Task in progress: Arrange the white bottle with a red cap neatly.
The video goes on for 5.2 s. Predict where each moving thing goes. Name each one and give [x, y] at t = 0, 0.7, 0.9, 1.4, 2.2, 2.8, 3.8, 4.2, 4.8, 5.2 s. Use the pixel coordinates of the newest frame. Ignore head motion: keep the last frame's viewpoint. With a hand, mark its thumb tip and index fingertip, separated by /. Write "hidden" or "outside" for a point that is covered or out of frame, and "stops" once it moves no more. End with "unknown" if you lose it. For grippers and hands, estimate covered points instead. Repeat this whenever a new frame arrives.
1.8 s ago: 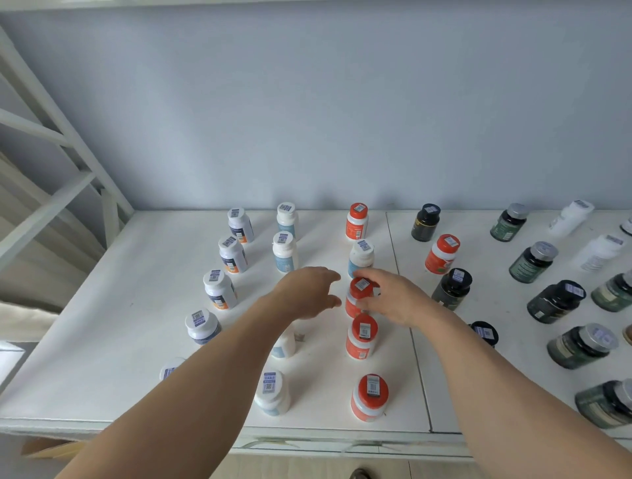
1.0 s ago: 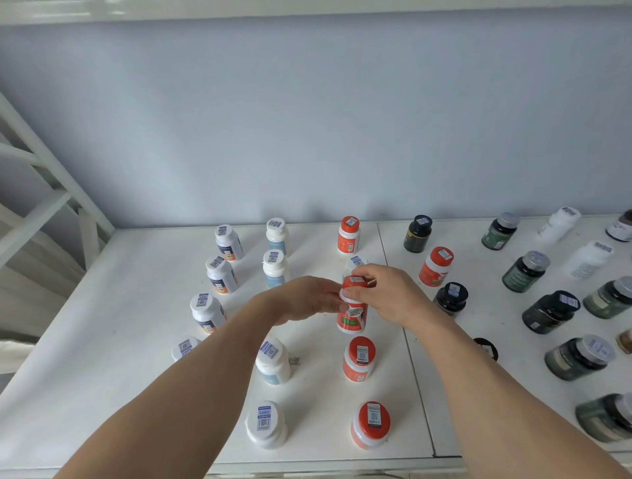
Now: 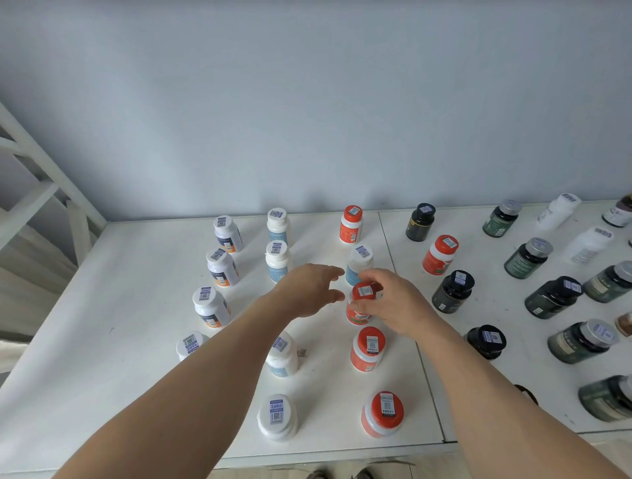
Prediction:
white bottle with blue label: [358, 264] [361, 258] [359, 248] [361, 248] [353, 249] [309, 283] [283, 298] stops
left hand: [343, 291]/[342, 266] [346, 270]/[339, 252] [353, 261]/[349, 248] [357, 253]/[356, 246] [332, 249]/[329, 238] [277, 269]/[270, 271] [302, 237]/[301, 228] [339, 236]/[330, 221] [353, 238]/[354, 232] [357, 236]/[356, 230]
right hand: [350, 300]/[359, 271] [360, 256]/[358, 230] [358, 238]/[357, 218] [354, 225]/[359, 218] [353, 245]/[354, 219] [303, 280]/[307, 253] [334, 226]/[344, 213] [345, 222]/[352, 199] [348, 207]/[352, 201] [350, 206]/[354, 199]

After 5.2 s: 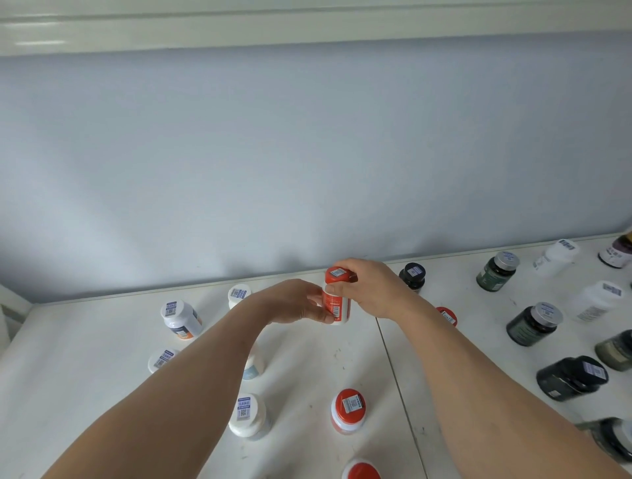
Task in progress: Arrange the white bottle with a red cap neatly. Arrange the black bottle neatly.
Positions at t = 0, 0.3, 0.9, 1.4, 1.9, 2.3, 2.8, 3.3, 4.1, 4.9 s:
white bottle with red cap: [337, 294] [334, 299] [324, 297] stops
left hand: [337, 319]/[336, 305] [325, 325]/[322, 297] [308, 310]/[309, 292] [324, 306]/[326, 294] [454, 425]/[432, 379] outside outside outside outside outside
right hand: [327, 283]/[331, 269] [328, 294]/[332, 269] [316, 300]/[320, 273] [337, 314]/[338, 284] [486, 415]/[458, 387] outside outside outside outside outside

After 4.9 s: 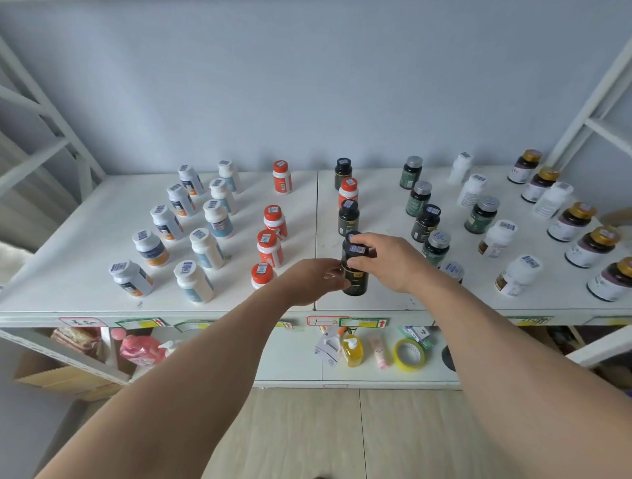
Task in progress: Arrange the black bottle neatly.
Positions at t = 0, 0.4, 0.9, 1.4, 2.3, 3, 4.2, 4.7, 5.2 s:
black bottle: [355, 270] [353, 282] stops
left hand: [347, 282]/[345, 269] [338, 281]/[337, 258] [336, 257]/[331, 237] [346, 245]/[346, 239] [341, 239]/[339, 227] [337, 221]/[332, 208] [341, 200]/[346, 199] [338, 206]/[338, 198] [337, 199]/[335, 189]
right hand: [350, 258]/[350, 237] [349, 280]/[347, 258] [355, 240]/[356, 217] [349, 230]/[347, 215] [348, 230]/[345, 213] [353, 207]/[351, 193] [340, 190]/[340, 187] [344, 201]/[342, 187] [347, 193]/[349, 181]

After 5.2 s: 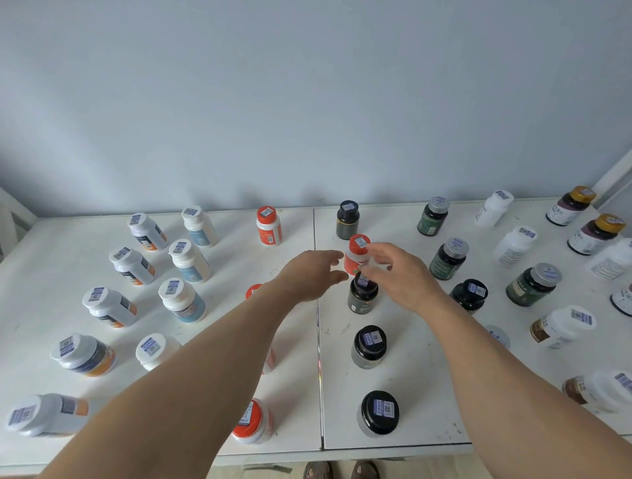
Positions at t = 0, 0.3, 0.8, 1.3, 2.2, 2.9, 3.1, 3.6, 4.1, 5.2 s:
white bottle with red cap: [357, 253] [357, 255] [359, 243] [362, 239] [308, 244] [264, 259] [263, 257] stops
left hand: [346, 271]/[341, 251] [343, 261]/[335, 242] [354, 246]/[356, 237] [357, 237]/[359, 232] [278, 235]/[277, 228] [238, 238]/[238, 236] [242, 231]/[243, 228] [303, 211]/[302, 208] [337, 221]/[330, 206] [336, 218]/[333, 208]
right hand: [361, 268]/[362, 245] [351, 253]/[351, 228] [353, 231]/[352, 219] [354, 220]/[354, 220] [299, 238]/[301, 217] [251, 255]/[260, 229] [247, 256]/[258, 230] [332, 202]/[339, 181] [346, 210]/[344, 198] [340, 207]/[353, 200]

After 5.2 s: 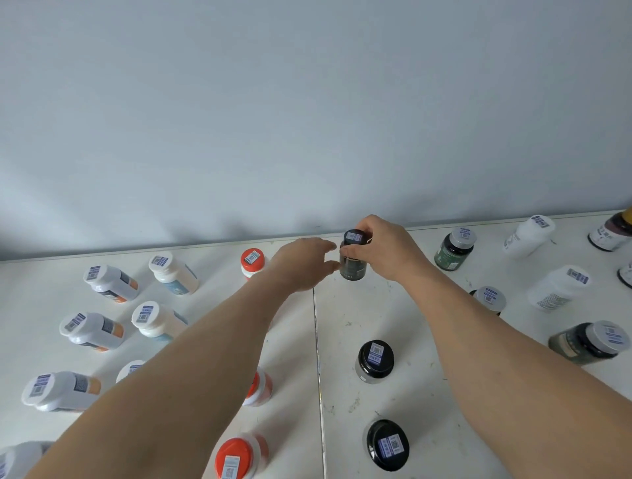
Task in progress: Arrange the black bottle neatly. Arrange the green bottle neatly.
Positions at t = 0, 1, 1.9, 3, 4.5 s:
left hand: [337, 259]/[334, 243] [343, 290]/[339, 282] outside outside outside
right hand: [342, 249]/[357, 238] [381, 299]/[385, 283] outside outside outside

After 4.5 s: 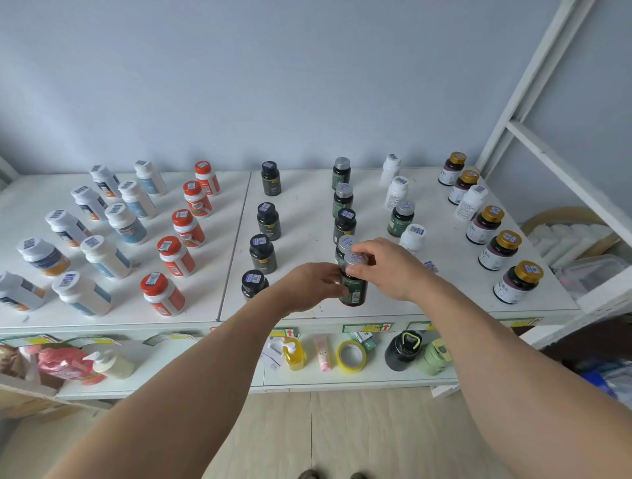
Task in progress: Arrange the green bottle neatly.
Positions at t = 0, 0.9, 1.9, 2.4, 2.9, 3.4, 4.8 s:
black bottle: [345, 223] [345, 223] [345, 223] [345, 223] [345, 223] [344, 221] [307, 185]
left hand: [345, 290]/[348, 277] [330, 265]/[325, 249] [343, 259]/[343, 251] [338, 255]/[336, 238] [329, 243]/[325, 225] [340, 225]/[339, 221] [285, 187]/[280, 185]
right hand: [346, 267]/[350, 250] [346, 254]/[344, 230] [339, 224]/[345, 216] [339, 250]/[344, 231] [347, 219]/[354, 203] [342, 206]/[341, 198] [305, 179]/[304, 164]

